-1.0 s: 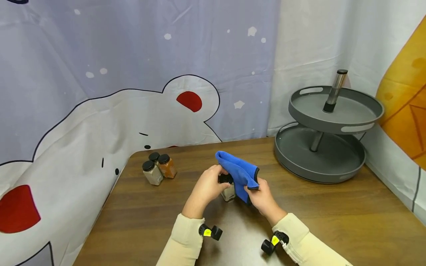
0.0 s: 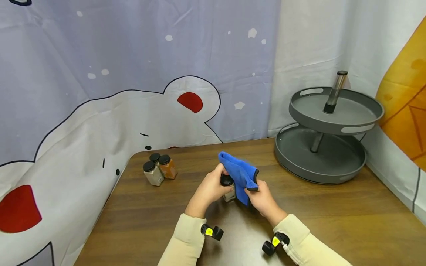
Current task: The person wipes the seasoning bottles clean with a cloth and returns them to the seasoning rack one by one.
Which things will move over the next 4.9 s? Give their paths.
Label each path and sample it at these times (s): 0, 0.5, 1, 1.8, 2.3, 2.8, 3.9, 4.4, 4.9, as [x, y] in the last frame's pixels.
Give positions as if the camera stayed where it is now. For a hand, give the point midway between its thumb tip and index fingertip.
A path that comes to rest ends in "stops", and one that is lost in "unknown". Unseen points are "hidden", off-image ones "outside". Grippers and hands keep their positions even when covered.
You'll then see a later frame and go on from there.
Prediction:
blue cloth: [240, 175] [241, 180] [254, 161] [262, 146] [241, 154] [228, 158] [248, 155] [248, 155] [241, 156]
jar of white seasoning: [228, 188] [227, 188] [229, 187] [221, 168] [219, 161] hidden [224, 161] [221, 161] [213, 159]
left hand: [230, 180] [230, 180] [233, 179] [220, 162] [216, 155] [221, 155] [223, 161] [219, 160] [214, 153]
right hand: [243, 186] [242, 188] [257, 168] [263, 154] [240, 168] [228, 168] [248, 165] [247, 165] [241, 169]

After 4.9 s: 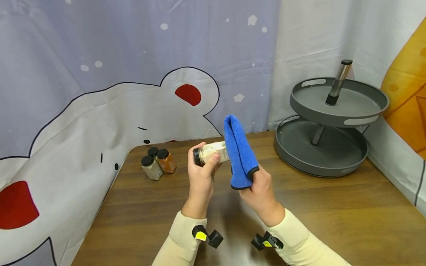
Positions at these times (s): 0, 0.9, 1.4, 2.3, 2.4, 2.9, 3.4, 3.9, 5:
blue cloth: [240, 151] [263, 142] [264, 141] [267, 140] [267, 140] [264, 142] [256, 146] [245, 148] [248, 148]
jar of white seasoning: [212, 154] [208, 155] [214, 156] [218, 153] [219, 154] [223, 156] [227, 158] [228, 161] [236, 162]
left hand: [212, 148] [206, 148] [213, 149] [221, 155] [222, 156] [222, 157] [225, 157] [227, 160] [236, 160]
right hand: [240, 164] [265, 146] [266, 146] [268, 145] [269, 145] [266, 147] [257, 151] [246, 153] [250, 153]

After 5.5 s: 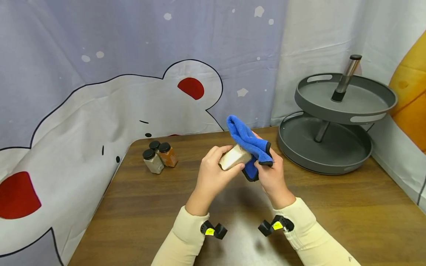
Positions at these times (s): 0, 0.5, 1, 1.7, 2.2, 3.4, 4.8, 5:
blue cloth: [250, 143] [253, 146] [267, 151] [276, 182] [282, 195] [286, 202] stops
jar of white seasoning: [235, 157] [232, 160] [223, 157] [216, 158] [214, 158] [222, 154] [289, 143] [317, 142]
left hand: [238, 156] [229, 157] [226, 157] [219, 156] [218, 157] [225, 154] [199, 157] [183, 160]
right hand: [253, 149] [253, 150] [274, 150] [278, 187] [278, 205] [246, 142] [290, 133] [315, 134]

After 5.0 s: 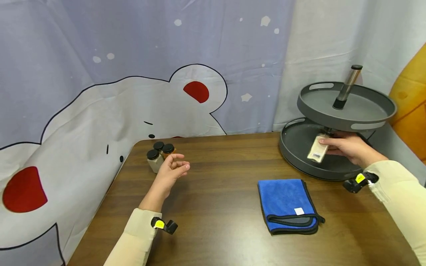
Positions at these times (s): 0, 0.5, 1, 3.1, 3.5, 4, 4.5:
jar of white seasoning: [319, 147] [349, 146] hidden [345, 138] stops
left hand: [187, 161] [161, 170] [148, 174] [140, 167] [143, 161] [153, 156] [155, 158]
right hand: [317, 139] [348, 136] unknown

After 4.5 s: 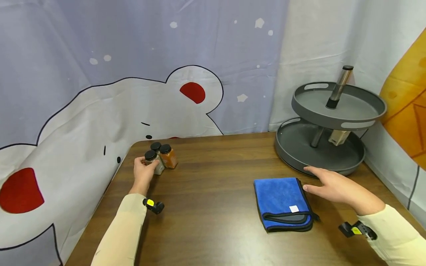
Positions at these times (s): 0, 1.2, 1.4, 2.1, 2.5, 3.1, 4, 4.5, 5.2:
blue cloth: [283, 203] [283, 203] [283, 203] [281, 202] [281, 202] [269, 177] [243, 178] stops
jar of grey seasoning: [154, 163] [224, 188] stops
left hand: [153, 159] [222, 187] [224, 187] [232, 174] [232, 179] [232, 184] stops
right hand: [300, 177] [282, 183] [278, 188] [268, 210] [270, 208] [267, 170] [242, 179] [240, 186] [241, 186]

